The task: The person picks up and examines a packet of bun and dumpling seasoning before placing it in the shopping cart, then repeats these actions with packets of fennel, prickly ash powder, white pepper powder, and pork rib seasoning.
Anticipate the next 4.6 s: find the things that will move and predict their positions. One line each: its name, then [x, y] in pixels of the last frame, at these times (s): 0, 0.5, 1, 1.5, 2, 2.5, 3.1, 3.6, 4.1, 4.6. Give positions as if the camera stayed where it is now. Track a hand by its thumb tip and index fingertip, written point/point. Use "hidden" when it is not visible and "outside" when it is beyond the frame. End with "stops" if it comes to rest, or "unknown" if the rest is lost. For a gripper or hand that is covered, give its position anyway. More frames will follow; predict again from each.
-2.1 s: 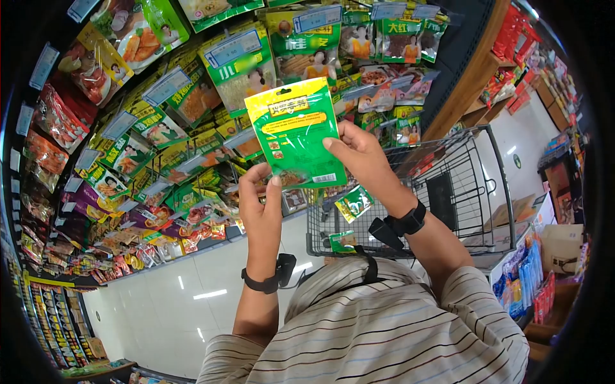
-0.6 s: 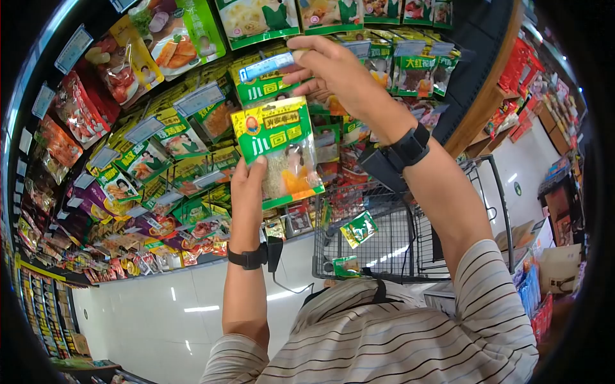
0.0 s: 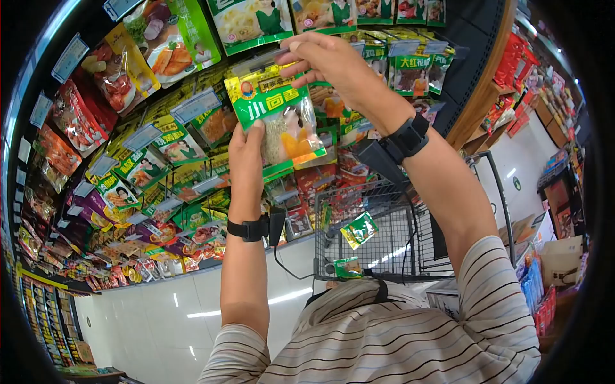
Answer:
green and yellow fennel packet: [276, 122] [272, 112] [270, 105] [268, 101] [268, 96] stops
white pepper powder packet: [349, 268] [349, 268] [349, 268] [349, 268] [349, 268] [349, 268] [349, 268] [349, 268] [350, 267] [378, 249]
blue price tag holder: [258, 62] [264, 71] stops
left hand: [258, 121]/[262, 115] [254, 113]/[259, 111] [258, 107]/[254, 109] [253, 90]/[248, 90] [255, 124]/[247, 116] [341, 217]/[339, 216] [359, 219]/[354, 221] [355, 252]/[354, 251] [363, 265]/[360, 269] [375, 235]/[372, 237]
right hand: [294, 44]/[283, 48] [299, 53]/[287, 53] [289, 97]/[284, 95] [276, 90]/[273, 88] [317, 124]/[309, 122] [408, 181]/[397, 182] [418, 204]/[410, 207] [412, 211]/[405, 214] [408, 221]/[403, 224] [413, 217]/[407, 220]

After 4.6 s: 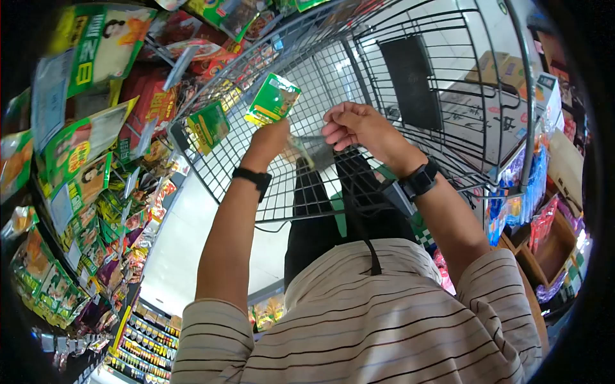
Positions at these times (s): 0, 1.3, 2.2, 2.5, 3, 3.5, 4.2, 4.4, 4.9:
white pepper powder packet: [300, 151] outside hidden hidden hidden hidden hidden hidden hidden
left hand: [287, 131]/[284, 133] [140, 353]/[99, 336] unknown
right hand: [337, 114]/[327, 120] outside unknown

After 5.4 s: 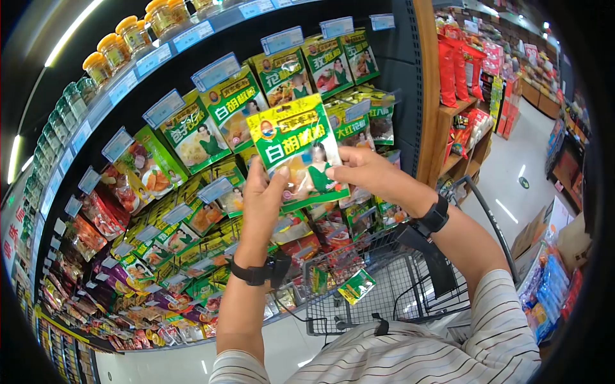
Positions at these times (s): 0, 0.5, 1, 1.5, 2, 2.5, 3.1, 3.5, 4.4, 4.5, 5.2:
white pepper powder packet: [299, 154] [234, 143] [231, 152] [232, 142] [221, 146] [228, 125] [268, 126] [244, 115] [239, 111] stops
left hand: [287, 169]/[281, 152] [219, 162]/[217, 150] [210, 165]/[213, 152] [209, 155]/[214, 148] [208, 151]/[227, 143] [236, 123]/[248, 116] [242, 133]/[252, 139] [210, 120]/[217, 123] [211, 136]/[204, 131] [212, 155]/[202, 146] [342, 275]/[340, 276]
right hand: [329, 170]/[319, 168] [265, 111]/[264, 107] [275, 137]/[282, 133] [239, 74]/[255, 67] [231, 57]/[235, 59] [230, 54]/[231, 50] [233, 56]/[233, 51] [236, 55]/[234, 51] [254, 85]/[253, 81] [269, 103]/[266, 99] [383, 248]/[378, 251]

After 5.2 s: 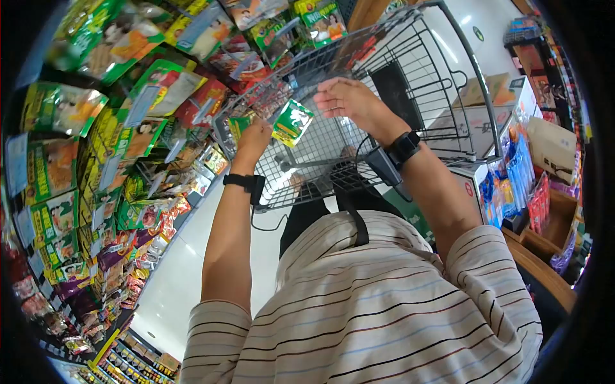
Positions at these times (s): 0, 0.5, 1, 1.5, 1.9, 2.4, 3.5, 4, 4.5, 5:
prickly ash powder packet: [291, 123] [291, 123] [294, 123] [308, 118] [302, 110] [282, 110] outside [140, 3] hidden hidden
left hand: [270, 126]/[266, 126] [284, 131]/[267, 122] [290, 133]/[275, 118] [294, 114]/[294, 114] [256, 108]/[277, 121] [244, 124]/[252, 133] [157, 62]/[180, 43] [93, 99]/[125, 72] unknown
right hand: [331, 84]/[321, 89] [344, 102]/[336, 107] [340, 108]/[333, 113] [334, 117]/[329, 107] [321, 107]/[316, 109] [305, 106]/[296, 108] outside outside unknown

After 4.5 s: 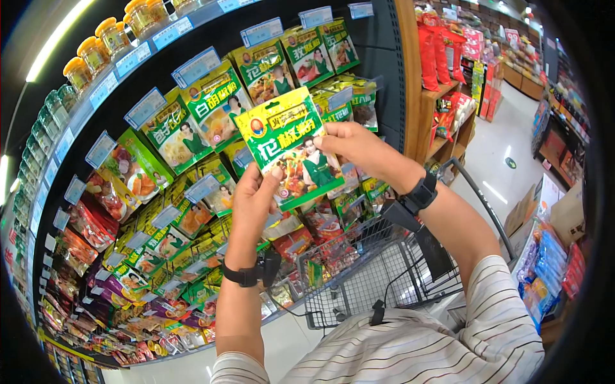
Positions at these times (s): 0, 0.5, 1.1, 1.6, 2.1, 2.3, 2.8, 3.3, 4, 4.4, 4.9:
prickly ash powder packet: [290, 149] [293, 146] [286, 131] [280, 141] [287, 150] [297, 115] [291, 113] [263, 104] [285, 133] [271, 101] [274, 72]
left hand: [279, 169]/[280, 166] [276, 167]/[278, 172] [278, 169]/[289, 152] [262, 159]/[275, 145] [275, 167]/[285, 155] [309, 167]/[294, 140] [259, 114]/[263, 118] [242, 99]/[243, 110] [261, 120]/[262, 131] [249, 97]/[241, 115] [258, 66]/[257, 77]
right hand: [317, 140]/[323, 152] [318, 140]/[318, 151] [304, 191]/[293, 172] [328, 148]/[319, 143] [324, 148]/[318, 137] [300, 149]/[297, 122] [295, 98]/[289, 103] [304, 55]/[299, 60] [282, 24]/[278, 31] [289, 8]/[284, 14] [291, 6]/[285, 13]

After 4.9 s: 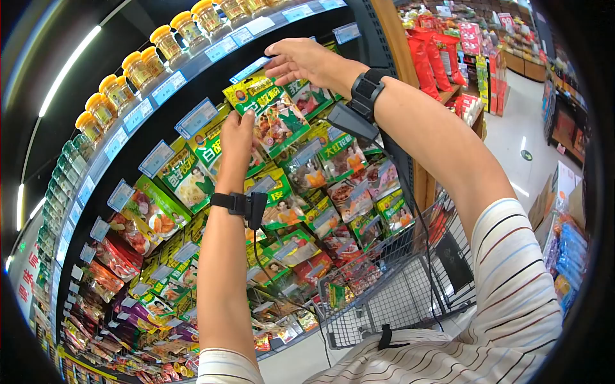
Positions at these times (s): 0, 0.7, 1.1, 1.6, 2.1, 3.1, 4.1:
bun and dumpling seasoning packet: [336, 295] [336, 295] [336, 295] [336, 295] [337, 290] [366, 273] [366, 288]
left hand: [252, 111]/[254, 120] [251, 126]/[240, 122] [341, 254]/[340, 253] [355, 298]/[349, 296] [338, 295]/[331, 288] [356, 272]/[365, 272] [349, 306]/[351, 303]
right hand: [270, 50]/[268, 55] [284, 75]/[280, 81] [345, 185]/[336, 190] [391, 260]/[387, 265] [403, 268]/[397, 273] [378, 292]/[378, 269] [392, 283]/[380, 279]

